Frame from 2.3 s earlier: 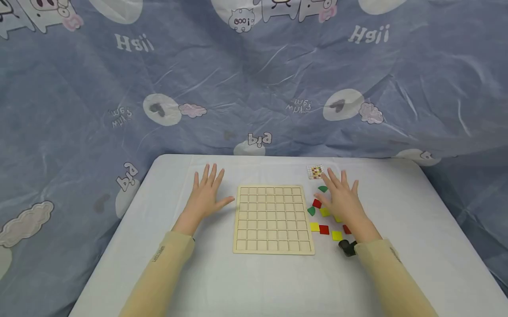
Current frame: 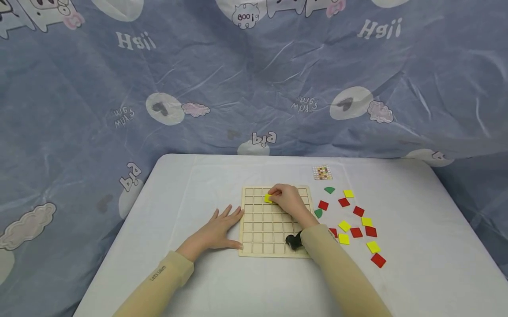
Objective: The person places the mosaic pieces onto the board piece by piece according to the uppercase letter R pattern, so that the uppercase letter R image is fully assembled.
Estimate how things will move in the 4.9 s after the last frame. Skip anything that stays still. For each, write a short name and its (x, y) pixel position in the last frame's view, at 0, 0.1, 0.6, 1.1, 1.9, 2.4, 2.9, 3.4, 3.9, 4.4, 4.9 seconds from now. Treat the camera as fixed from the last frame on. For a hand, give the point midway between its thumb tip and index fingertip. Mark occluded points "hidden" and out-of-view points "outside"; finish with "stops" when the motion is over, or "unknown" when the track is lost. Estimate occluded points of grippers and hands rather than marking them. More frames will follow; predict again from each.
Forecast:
red square tile: (323, 205) (323, 205) (323, 205) (323, 204) (322, 202) (294, 192) (277, 199) stops
right hand: (274, 197) (273, 197) (274, 199) (315, 193) (326, 205) (299, 193) (282, 197) (282, 198) (332, 188) (351, 196) (356, 200)

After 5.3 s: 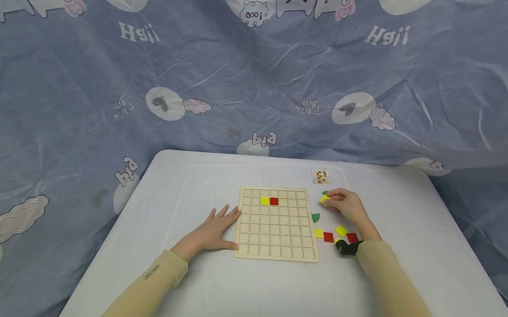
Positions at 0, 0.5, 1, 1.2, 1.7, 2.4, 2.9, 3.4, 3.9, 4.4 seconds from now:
yellow square tile: (325, 199) (287, 198) (283, 201) stops
green quarter-circle tile: (315, 217) (315, 217) (315, 217) (315, 217) (315, 217) (317, 217) (315, 206) (295, 200) stops
right hand: (331, 198) (293, 197) (290, 200) (289, 199) (317, 203) (321, 220) (318, 207) (301, 200) stops

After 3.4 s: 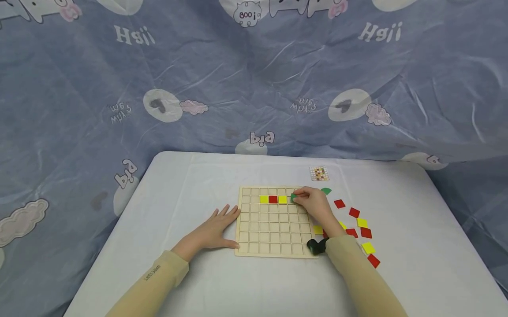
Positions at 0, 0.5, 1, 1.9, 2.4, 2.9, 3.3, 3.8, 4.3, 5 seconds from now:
red square tile: (340, 203) (340, 203) (340, 203) (339, 202) (337, 201) (303, 205) (293, 208) stops
right hand: (299, 197) (297, 199) (299, 199) (344, 203) (340, 203) (308, 205) (300, 207) (301, 206) (332, 190) (331, 202)

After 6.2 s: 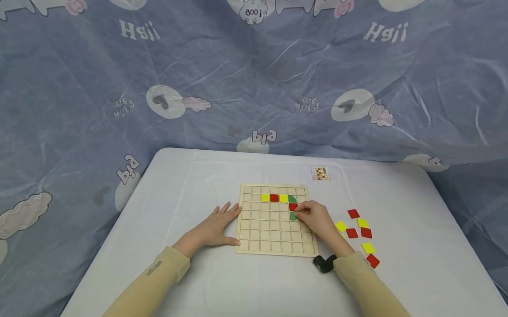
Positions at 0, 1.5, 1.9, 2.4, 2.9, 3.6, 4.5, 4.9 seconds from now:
yellow square tile: (341, 226) (341, 225) (332, 217) (293, 211) (285, 215) stops
right hand: (301, 214) (348, 229) (338, 220) (301, 210) (291, 214) (303, 211) (333, 234) (331, 228)

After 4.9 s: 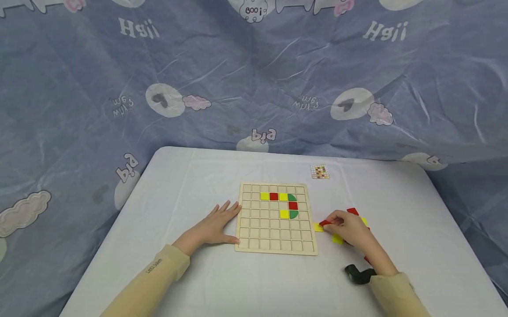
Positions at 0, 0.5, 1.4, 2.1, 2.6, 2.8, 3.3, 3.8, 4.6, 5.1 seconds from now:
red square tile: (325, 223) (287, 207) (275, 213) stops
yellow square tile: (318, 228) (318, 228) (318, 228) (318, 228) (319, 227) (320, 227) (304, 215) (268, 209) (265, 213) (265, 214)
right hand: (330, 227) (294, 209) (282, 212) (324, 222) (323, 227) (324, 229) (309, 215) (274, 209) (274, 211) (333, 207)

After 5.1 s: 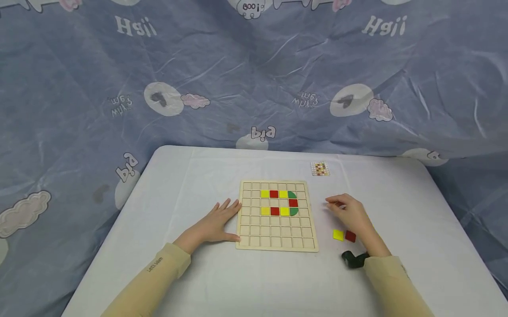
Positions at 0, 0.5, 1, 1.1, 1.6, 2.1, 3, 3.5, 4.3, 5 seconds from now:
red square tile: (352, 208) (352, 207) (349, 203) (343, 201) (295, 199) (268, 200) stops
red square tile: (350, 236) (350, 236) (350, 236) (350, 236) (350, 236) (350, 236) (350, 236) (350, 236) (352, 235) (310, 221)
right hand: (333, 204) (358, 207) (351, 207) (345, 205) (300, 199) (275, 201) (282, 200) (335, 212) (355, 238) (313, 223)

